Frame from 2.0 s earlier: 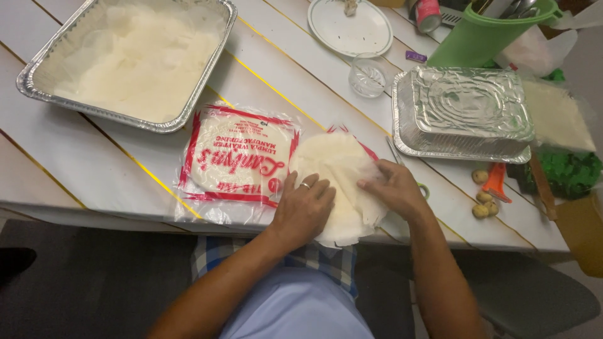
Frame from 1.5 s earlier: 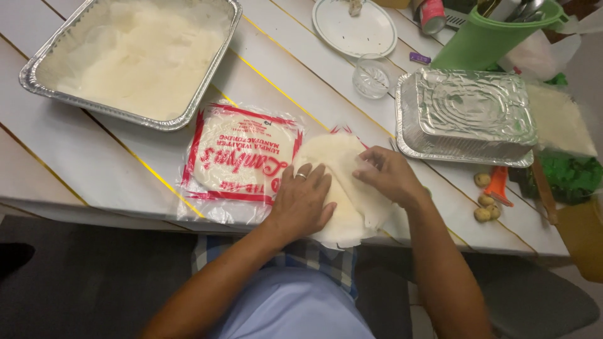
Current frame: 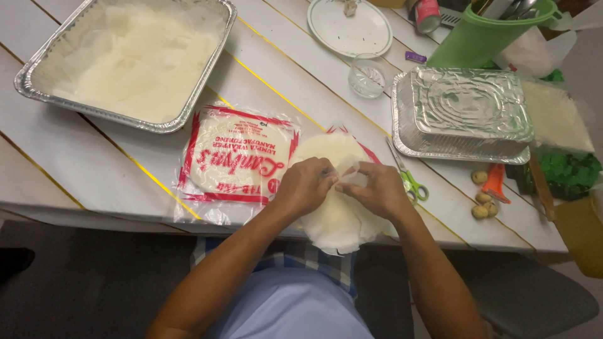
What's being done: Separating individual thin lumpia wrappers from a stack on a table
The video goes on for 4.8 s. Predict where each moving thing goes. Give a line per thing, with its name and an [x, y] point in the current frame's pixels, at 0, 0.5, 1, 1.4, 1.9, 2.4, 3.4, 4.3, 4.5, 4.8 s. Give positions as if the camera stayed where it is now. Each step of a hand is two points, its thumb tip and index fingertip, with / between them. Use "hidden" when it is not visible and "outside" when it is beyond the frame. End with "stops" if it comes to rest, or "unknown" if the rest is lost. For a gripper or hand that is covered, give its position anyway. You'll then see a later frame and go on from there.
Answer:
thin translucent lumpia wrapper: [343, 190] [339, 190] [337, 191] [337, 191] [339, 191] [342, 190] [344, 191] [353, 188] stops
left hand: [332, 179]/[332, 172] [328, 183]/[326, 177] [327, 187]/[328, 176] [325, 186]/[326, 176] [326, 182]/[324, 177] [325, 181]/[322, 177] [327, 179]/[323, 176] [336, 191]/[336, 182] [341, 203]/[338, 196] [338, 204]/[337, 195]
right hand: [339, 188]/[348, 178] [344, 184]/[347, 178] [337, 180]/[339, 174] [339, 176]/[338, 174] [344, 177]/[341, 176] [349, 172]/[346, 174] [351, 179]/[355, 176] [354, 181]/[363, 172] [358, 175]/[362, 174] [364, 169]/[368, 171]

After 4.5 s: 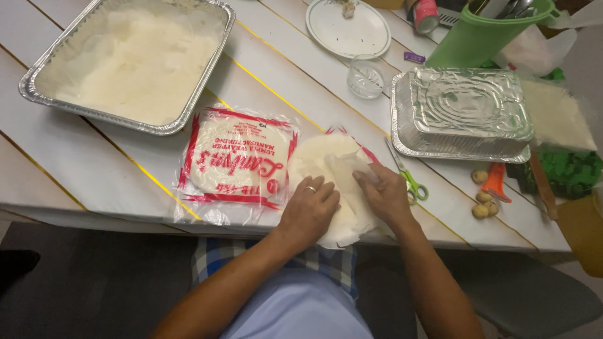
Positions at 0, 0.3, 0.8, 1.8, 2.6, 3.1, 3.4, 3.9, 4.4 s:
thin translucent lumpia wrapper: [352, 186] [354, 184] [361, 182] [369, 182] [375, 182] stops
left hand: [340, 204]/[337, 197] [337, 205]/[336, 196] [338, 205]/[337, 195] [339, 206]/[337, 195] [338, 206]/[337, 196] [338, 186]/[339, 180] [333, 184]/[334, 176] stops
right hand: [356, 175]/[361, 175] [362, 169]/[367, 172] [371, 165]/[373, 171] [385, 165]/[385, 170] [395, 165]/[394, 172] [377, 173]/[380, 167] [380, 166]/[385, 160] [363, 172]/[374, 150] [366, 166]/[371, 161]

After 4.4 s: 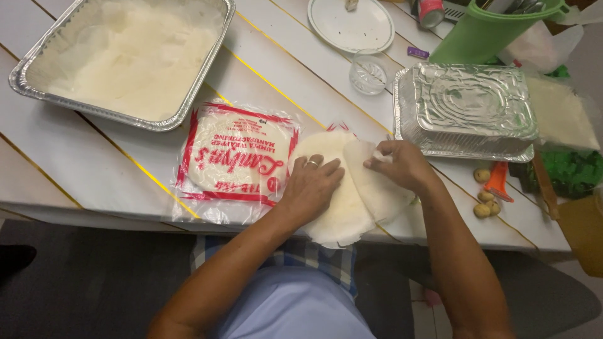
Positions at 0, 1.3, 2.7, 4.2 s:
thin translucent lumpia wrapper: [377, 183] [379, 184] [384, 187] [393, 190]
left hand: [335, 183]/[341, 175] [335, 183]/[340, 174] [351, 192]/[355, 176] [353, 187]/[357, 173]
right hand: [368, 164]/[374, 158] [377, 162]/[381, 164] [389, 164]/[391, 166] [403, 168]/[404, 170]

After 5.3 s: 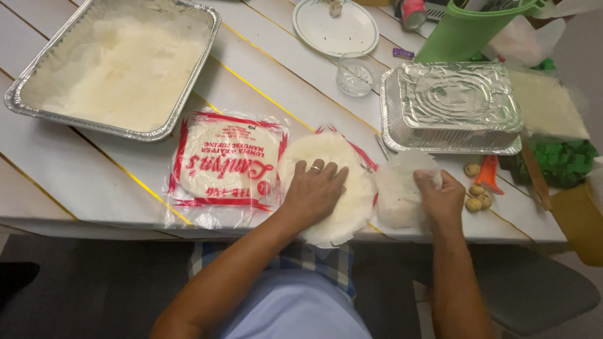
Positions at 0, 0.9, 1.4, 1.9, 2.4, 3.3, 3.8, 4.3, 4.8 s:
thin translucent lumpia wrapper: [405, 188] [347, 178] [317, 175] [342, 187] [346, 193] [328, 192] [321, 191] [321, 193] [328, 201]
left hand: [342, 187]/[346, 171] [346, 158]/[342, 155] [326, 137]/[329, 124] [352, 267]/[355, 236] [303, 184]/[309, 184] [290, 176]/[296, 170] [276, 163]/[295, 170] [287, 169]/[295, 166] [311, 179]/[310, 153]
right hand: [418, 173]/[419, 176] [368, 159]/[370, 155] [362, 175]/[343, 171] [376, 172]/[344, 159] [383, 169]/[353, 157] [346, 192]/[340, 172] [345, 190]/[340, 163] [348, 179]/[337, 153] [342, 174]/[323, 155]

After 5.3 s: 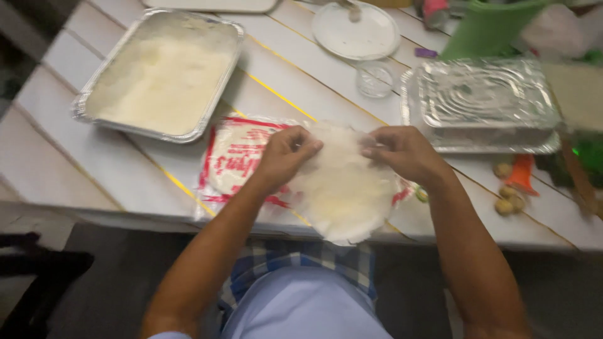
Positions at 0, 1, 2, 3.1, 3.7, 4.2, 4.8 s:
thin translucent lumpia wrapper: [341, 171] [211, 25] [166, 92] [53, 70] [169, 20] [176, 32] [174, 19]
left hand: [318, 144]/[315, 145] [208, 21]/[204, 25] [161, 77]/[159, 79] [21, 39]/[13, 33] outside [165, 6]/[167, 2] [142, 11]/[138, 6]
right hand: [361, 157]/[359, 147] [361, 143]/[358, 140] [358, 149]/[353, 139] unknown

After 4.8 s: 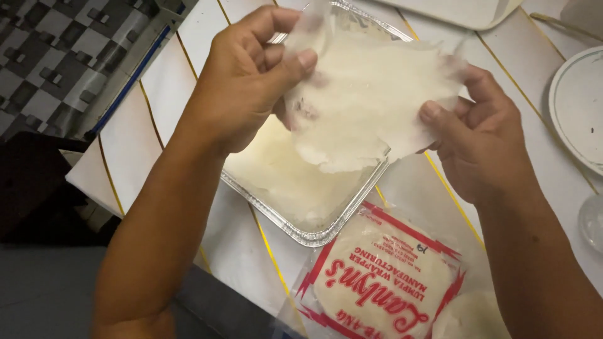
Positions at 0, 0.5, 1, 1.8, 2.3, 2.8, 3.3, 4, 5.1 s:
thin translucent lumpia wrapper: [369, 99] [336, 133] [266, 132] stops
round pale lumpia wrapper: [471, 318] [471, 318] [471, 318] [471, 318] [471, 318] [471, 318] [471, 318] [471, 318] outside
left hand: [317, 56]/[312, 36] [296, 141]/[296, 115] [285, 149]/[287, 118] [284, 155]/[286, 131] [283, 216]/[282, 179] outside outside outside outside
right hand: [426, 112]/[434, 69] [373, 148]/[382, 113] [379, 147]/[403, 101] [350, 161]/[365, 155] [424, 235]/[414, 192] outside outside outside outside

